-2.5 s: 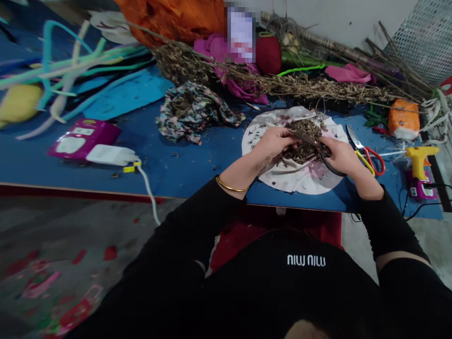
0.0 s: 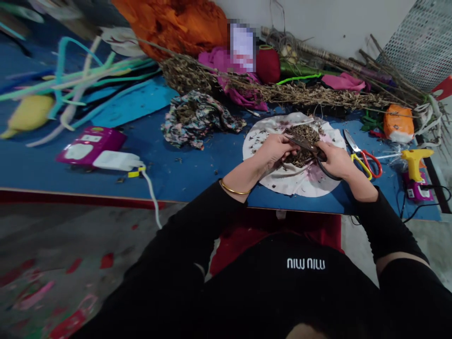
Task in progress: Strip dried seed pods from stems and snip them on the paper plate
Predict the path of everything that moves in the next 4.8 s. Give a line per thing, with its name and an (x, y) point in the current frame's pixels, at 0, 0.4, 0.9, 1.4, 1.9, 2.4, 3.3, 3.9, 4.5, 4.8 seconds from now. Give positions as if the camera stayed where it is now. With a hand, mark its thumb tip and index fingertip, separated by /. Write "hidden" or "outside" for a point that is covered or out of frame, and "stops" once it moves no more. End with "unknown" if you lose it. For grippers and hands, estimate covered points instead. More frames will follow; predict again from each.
black metal scissors: (314, 151) (313, 150) (313, 151) (313, 150) (315, 154) (315, 165) stops
left hand: (297, 146)/(297, 148) (297, 144)/(298, 146) (298, 145)/(299, 146) (297, 143)/(296, 146) (277, 128)/(282, 127) (294, 122)/(297, 123) (311, 83)/(306, 85) (315, 95)/(309, 86) (296, 96)/(299, 94) (295, 93)/(299, 91)
right hand: (319, 160)/(313, 146) (319, 158)/(313, 149) (318, 159)/(312, 147) (317, 158)/(312, 149) (318, 164)/(314, 145) (329, 160)/(320, 146) (363, 106)/(360, 109) (366, 118)/(364, 121) (354, 123)/(355, 120) (337, 113)/(338, 112)

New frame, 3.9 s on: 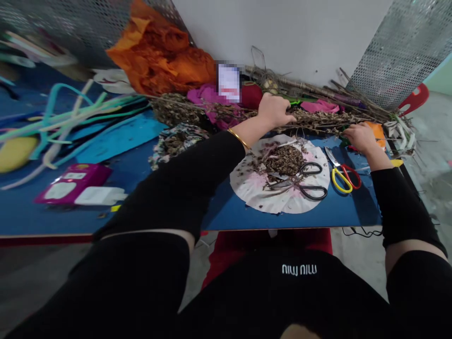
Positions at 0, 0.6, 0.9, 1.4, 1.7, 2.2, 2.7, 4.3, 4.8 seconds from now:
long dried stem with seed pods: hidden (270, 120) (269, 118) (268, 113) (268, 116) (263, 125) (229, 159) (235, 139) (232, 138)
left hand: (296, 118)/(290, 111) (279, 121)/(282, 118) (277, 118)/(282, 115) (276, 116)/(281, 113) (275, 114)/(281, 113) (283, 124)/(291, 113) (243, 159)/(251, 159) (250, 125)/(262, 133) (249, 125)/(262, 134)
right hand: (344, 135)/(343, 136) (335, 139)/(336, 136) (318, 132)/(319, 130) (323, 124)/(322, 129) (329, 128)/(329, 133) (300, 146)/(297, 151) (302, 145)/(289, 136) (329, 139)/(328, 129) (351, 142)/(356, 144)

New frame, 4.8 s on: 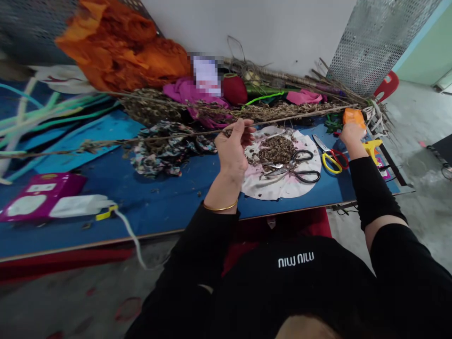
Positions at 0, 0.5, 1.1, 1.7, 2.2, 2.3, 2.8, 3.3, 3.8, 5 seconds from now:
long dried stem with seed pods: (219, 132) (218, 131) (219, 129) (233, 134) (225, 116) (224, 117) (232, 126) (227, 117) (235, 127) (229, 120)
left hand: (239, 114)/(251, 123) (237, 112)/(248, 122) (240, 111)/(252, 124) (273, 132)/(269, 142) (244, 117)/(246, 120) (243, 116)/(246, 120) (263, 131)/(267, 140) (256, 126)/(255, 119) (229, 128)/(232, 131) (227, 118)/(232, 126)
right hand: (336, 128)/(340, 130) (337, 128)/(336, 132) (306, 124)/(303, 122) (298, 136)/(295, 139) (311, 127)/(310, 127) (311, 128)/(309, 129) (308, 129)/(305, 129) (321, 123)/(317, 124) (330, 119)/(326, 122) (351, 152)/(346, 155)

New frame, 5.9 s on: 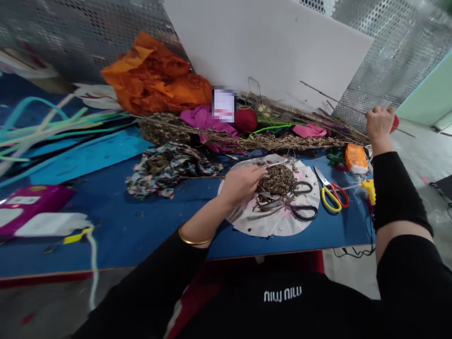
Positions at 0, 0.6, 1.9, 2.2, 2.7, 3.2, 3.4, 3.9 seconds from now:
long dried stem with seed pods: (226, 176) (230, 180) (270, 167) (270, 167) (267, 166) (261, 168) (247, 159) (250, 168)
bare dried stalk piece: (359, 110) (325, 120) stops
left hand: (263, 176)/(267, 175) (268, 174)/(271, 163) (257, 173)/(263, 172) (258, 168)/(262, 174) (258, 163)/(261, 169) (271, 171)/(274, 175) (256, 162)/(263, 165) (259, 164)/(261, 170)
right hand: (372, 112)/(364, 121) (302, 132)/(299, 123) (291, 170)/(288, 172) (290, 171)/(287, 176) (290, 171)/(289, 175) (265, 191)/(266, 179) (290, 186)/(287, 181) (304, 205)/(293, 183)

